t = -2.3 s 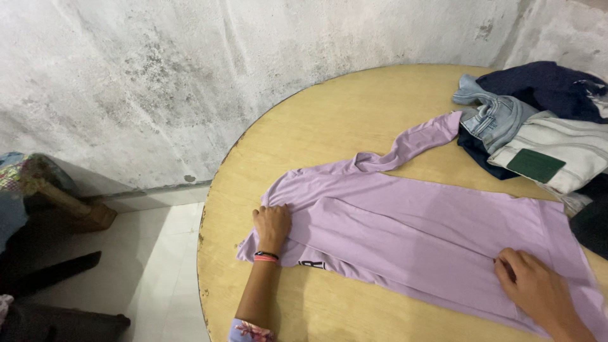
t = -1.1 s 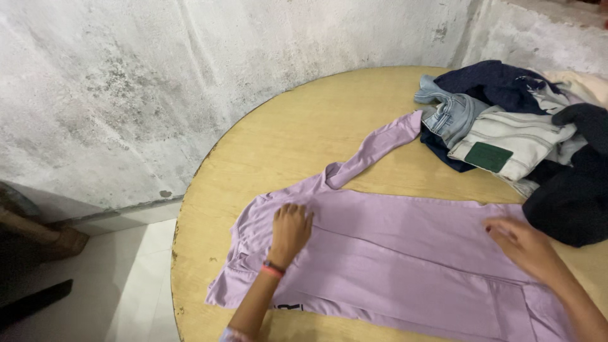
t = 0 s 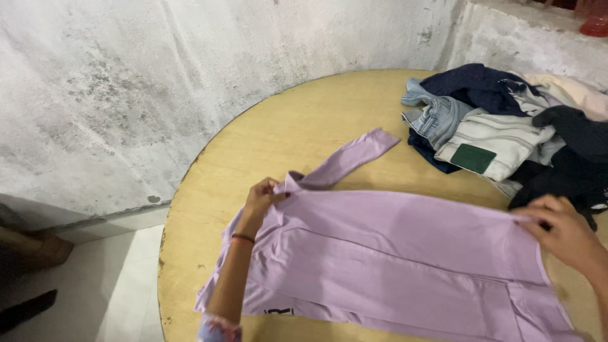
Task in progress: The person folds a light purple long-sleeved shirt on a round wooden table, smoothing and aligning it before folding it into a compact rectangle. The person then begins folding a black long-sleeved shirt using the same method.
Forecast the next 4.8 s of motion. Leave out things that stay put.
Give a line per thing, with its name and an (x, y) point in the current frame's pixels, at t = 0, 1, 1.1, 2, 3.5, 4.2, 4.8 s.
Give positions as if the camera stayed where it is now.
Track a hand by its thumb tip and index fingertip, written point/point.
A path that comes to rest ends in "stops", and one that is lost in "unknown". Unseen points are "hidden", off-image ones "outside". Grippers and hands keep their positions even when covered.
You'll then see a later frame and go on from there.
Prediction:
light purple long-sleeved shirt: (389, 261) (378, 277) (370, 277) (377, 275) (361, 275) (374, 283) (364, 282)
left hand: (287, 194)/(282, 189) (242, 207)/(245, 203) (244, 217)/(245, 198) (232, 233)/(233, 230) (243, 224)/(244, 218) (256, 252)/(262, 242) (257, 256)/(260, 244)
right hand: (522, 227)/(517, 216) (406, 280)/(405, 268) (374, 268)/(376, 263) (299, 217)/(320, 205) (388, 229)/(372, 217) (355, 253)/(371, 243) (445, 224)/(448, 219)

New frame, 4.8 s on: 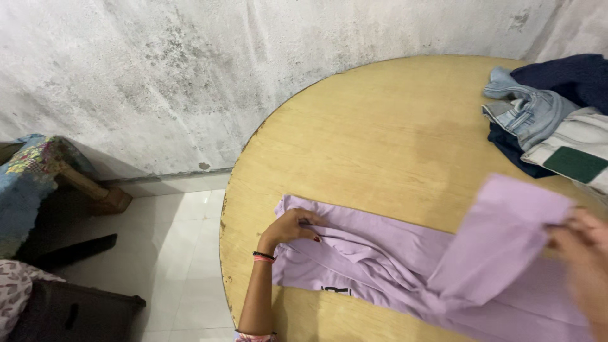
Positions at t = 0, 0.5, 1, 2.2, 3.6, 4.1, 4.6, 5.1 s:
light purple long-sleeved shirt: (432, 282) (439, 278) (436, 277) (440, 281) (436, 282) (450, 285) (459, 287) (459, 287)
left hand: (314, 237)/(319, 226) (311, 220)/(313, 219) (310, 214)/(311, 215) (311, 217)/(308, 218) (342, 254)/(345, 251) (337, 287)/(339, 285) (371, 263)/(373, 235) (383, 274)/(375, 234)
right hand: (540, 235)/(542, 230) (573, 278)/(599, 274) (502, 308)/(507, 292) (560, 328)/(550, 313) (579, 302)/(580, 285) (536, 310)/(542, 273) (559, 310)/(565, 275) outside

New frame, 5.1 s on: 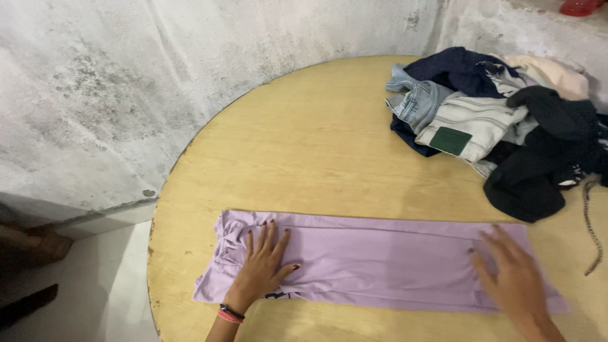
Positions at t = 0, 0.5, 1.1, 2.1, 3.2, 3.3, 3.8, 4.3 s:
light purple long-sleeved shirt: (371, 261) (365, 260) (365, 258) (310, 262) (315, 261) (329, 262) (371, 247) (375, 242)
left hand: (299, 264)/(289, 228) (425, 283)/(422, 252) (479, 290)/(467, 250) (321, 246)/(335, 243) (356, 261)/(350, 232) (372, 266)/(366, 233) (406, 248)/(400, 220) (396, 237)/(391, 210)
right hand: (478, 254)/(485, 234) (519, 261)/(553, 268) (514, 248)/(511, 238) (344, 244)/(345, 229) (365, 253)/(370, 223) (379, 253)/(381, 224) (421, 236)/(423, 211) (416, 235)/(424, 211)

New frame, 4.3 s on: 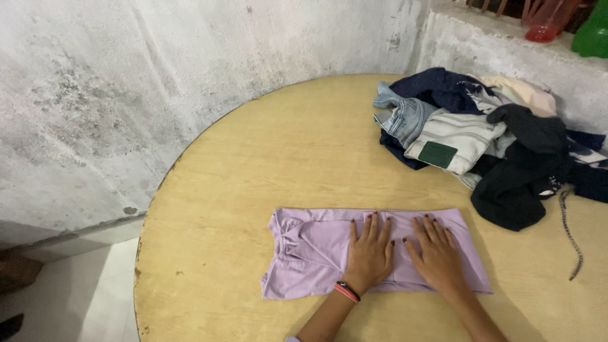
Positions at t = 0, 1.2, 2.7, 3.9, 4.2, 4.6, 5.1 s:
left hand: (392, 244)/(386, 218) (406, 252)/(398, 225) (363, 227)/(360, 215) (292, 228)/(295, 225) (286, 234)/(292, 215) (279, 225)/(281, 211) (285, 214)/(276, 207)
right hand: (409, 242)/(416, 219) (415, 243)/(415, 222) (411, 245)/(411, 224) (326, 230)/(322, 213) (325, 231)/(321, 215) (321, 232)/(317, 218) (305, 253)/(297, 233)

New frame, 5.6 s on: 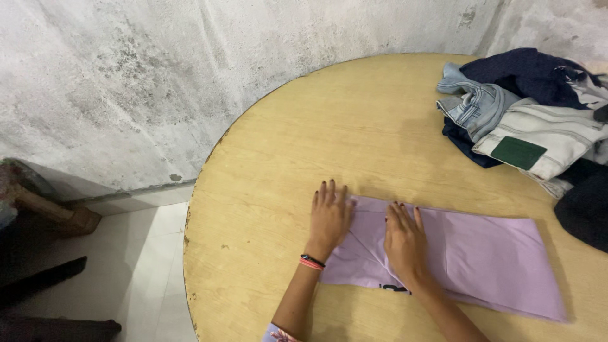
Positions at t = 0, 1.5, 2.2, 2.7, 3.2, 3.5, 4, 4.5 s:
left hand: (352, 204)/(339, 186) (371, 230)/(357, 207) (455, 270)/(439, 232) (456, 261)/(449, 228) (479, 259)/(456, 225) (475, 256)/(456, 224) (470, 261)/(471, 228) (462, 249)/(456, 221)
right hand: (388, 224)/(391, 207) (464, 265)/(472, 239) (512, 268)/(524, 245) (500, 256)/(505, 233) (503, 250)/(515, 230) (484, 255)/(487, 229) (481, 258)/(483, 233) (487, 257)/(495, 232)

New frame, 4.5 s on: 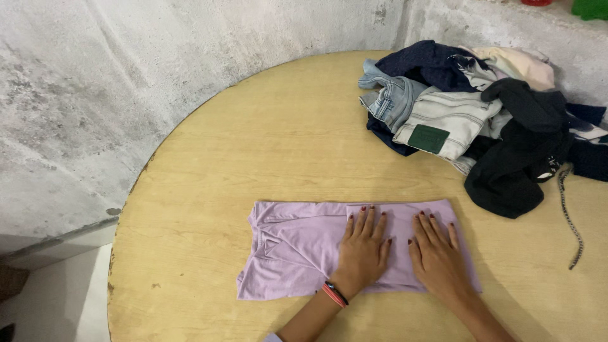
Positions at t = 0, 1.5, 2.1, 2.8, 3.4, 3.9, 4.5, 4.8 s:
light purple long-sleeved shirt: (352, 247) (352, 247) (353, 248) (408, 234) (374, 240) (366, 242) (355, 213) (353, 211)
left hand: (389, 240)/(382, 214) (392, 249)/(382, 219) (381, 239)/(373, 214) (388, 237)/(395, 225) (317, 195)/(337, 197) (331, 212)/(327, 202) (349, 211)/(338, 187) (343, 210)/(332, 192)
right hand: (412, 243)/(416, 219) (409, 242)/(415, 218) (430, 237)/(461, 227) (460, 176)/(472, 166) (322, 224)/(331, 196) (358, 216)/(362, 198) (350, 193)/(358, 175) (353, 189)/(357, 174)

